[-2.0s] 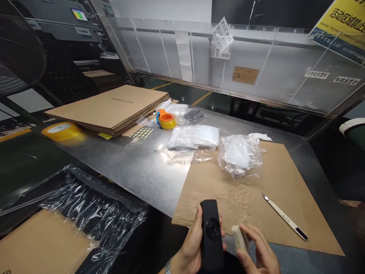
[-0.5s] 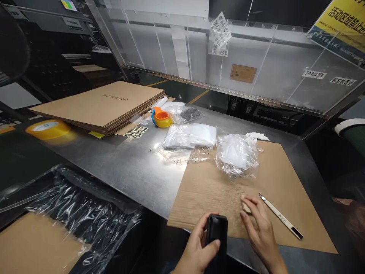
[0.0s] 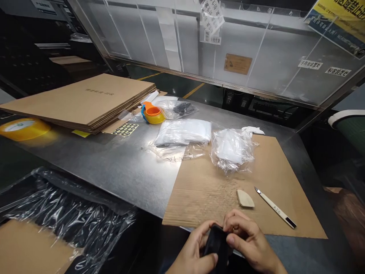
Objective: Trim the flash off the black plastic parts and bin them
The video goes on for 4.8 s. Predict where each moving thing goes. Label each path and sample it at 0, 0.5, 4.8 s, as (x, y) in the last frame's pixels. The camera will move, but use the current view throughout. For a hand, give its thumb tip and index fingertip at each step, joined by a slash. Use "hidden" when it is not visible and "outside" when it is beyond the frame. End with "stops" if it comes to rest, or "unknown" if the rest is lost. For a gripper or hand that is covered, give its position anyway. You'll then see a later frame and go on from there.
black plastic housing: (217, 247) (217, 239) (192, 221)
craft knife: (275, 208) (275, 208) (202, 256)
left hand: (224, 258)/(225, 235) (221, 230)/(223, 216) (178, 197)/(186, 187)
right hand: (229, 239)/(226, 239) (242, 215)/(239, 222) (200, 254)/(195, 263)

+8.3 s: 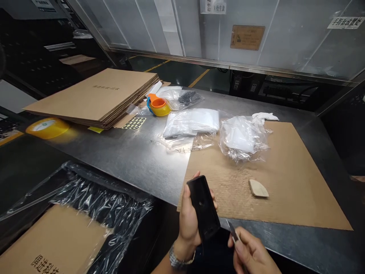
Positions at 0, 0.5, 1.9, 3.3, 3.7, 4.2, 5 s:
black plastic housing: (204, 207) (214, 212) (224, 218) (234, 235) (228, 229) (226, 224) (225, 222)
craft knife: (237, 240) (227, 249) (231, 241) (248, 212) (244, 225) (256, 234) outside
left hand: (189, 184)/(198, 173) (201, 184)/(209, 175) (217, 190)/(233, 206) (228, 206)/(230, 199) (221, 198)/(225, 192) (219, 194)/(237, 215) (218, 195)/(236, 214)
right hand: (234, 243)/(227, 253) (231, 243)/(220, 233) (217, 244)/(232, 250) (236, 208)/(240, 222) (231, 235)/(230, 216) (240, 246)/(233, 211) (231, 259)/(223, 252)

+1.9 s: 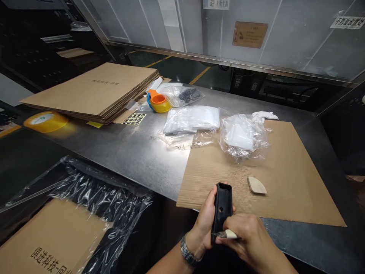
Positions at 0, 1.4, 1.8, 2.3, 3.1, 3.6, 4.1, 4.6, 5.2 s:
black plastic housing: (222, 213) (231, 229) (226, 223) (224, 219) (223, 217) (229, 220) (230, 223) (229, 223) (231, 233)
craft knife: (229, 234) (245, 207) (242, 220) (253, 228) outside (243, 268) (243, 254) (245, 238) (248, 223)
left hand: (216, 186)/(231, 201) (227, 201)/(229, 195) (220, 194)/(224, 188) (217, 190)/(235, 210) (217, 191)/(234, 209) (220, 192)/(237, 214) (223, 193)/(239, 213) (224, 195)/(235, 215) (228, 199)/(245, 214)
right hand: (216, 237)/(230, 242) (235, 203)/(238, 217) (229, 229)/(228, 211) (238, 239)/(231, 207) (228, 251)/(221, 244) (228, 249)/(223, 247) (230, 237)/(225, 240) (232, 229)/(229, 238) (230, 226)/(233, 213)

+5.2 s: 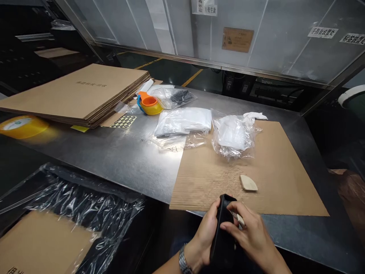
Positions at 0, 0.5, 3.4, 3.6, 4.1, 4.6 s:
black plastic housing: (224, 231) (229, 238) (215, 221) (216, 220) (217, 223) (218, 224)
craft knife: (240, 219) (245, 214) (228, 221) (231, 214) (229, 217) (228, 216)
left hand: (221, 198)/(237, 211) (224, 206)/(243, 245) (211, 205)/(206, 196) (211, 204)/(207, 197) (213, 207)/(208, 198) (215, 208)/(208, 199)
right hand: (222, 223)/(225, 211) (232, 213)/(228, 207) (230, 220)/(225, 216) (232, 215)/(226, 215) (229, 220)/(224, 219) (229, 219)/(225, 218)

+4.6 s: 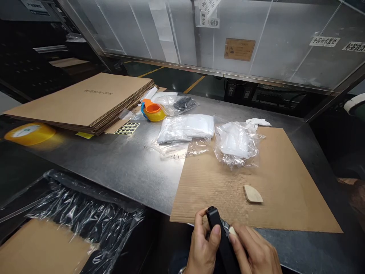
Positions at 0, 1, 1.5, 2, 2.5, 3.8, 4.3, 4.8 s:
black plastic housing: (221, 241) (221, 240) (223, 244) (224, 245) (224, 247) hidden (225, 195) (225, 195)
craft knife: (233, 233) (246, 224) (241, 211) (244, 223) (243, 223) (276, 191) (287, 201) (287, 201)
left hand: (218, 224)/(211, 212) (218, 222)/(214, 213) (221, 229)/(220, 219) (221, 227)/(220, 220) (227, 235)/(221, 220) unknown
right hand: (234, 237)/(229, 234) (236, 223)/(231, 223) (228, 208)/(231, 220) (226, 228)/(230, 235) (226, 230)/(230, 240) (276, 193)/(275, 189) (233, 166)/(234, 166) (244, 147)/(244, 155)

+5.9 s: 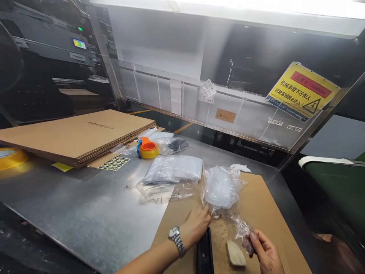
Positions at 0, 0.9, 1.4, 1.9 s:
black plastic housing: (205, 253) (205, 253) (210, 268) outside
small clear plastic bag: (242, 230) (212, 238) (177, 240) (177, 242)
left hand: (204, 218)/(210, 218) (196, 250)/(206, 241) (172, 257)/(180, 242) (172, 269)/(179, 246)
right hand: (250, 234)/(246, 244) (215, 261)/(208, 258) outside outside

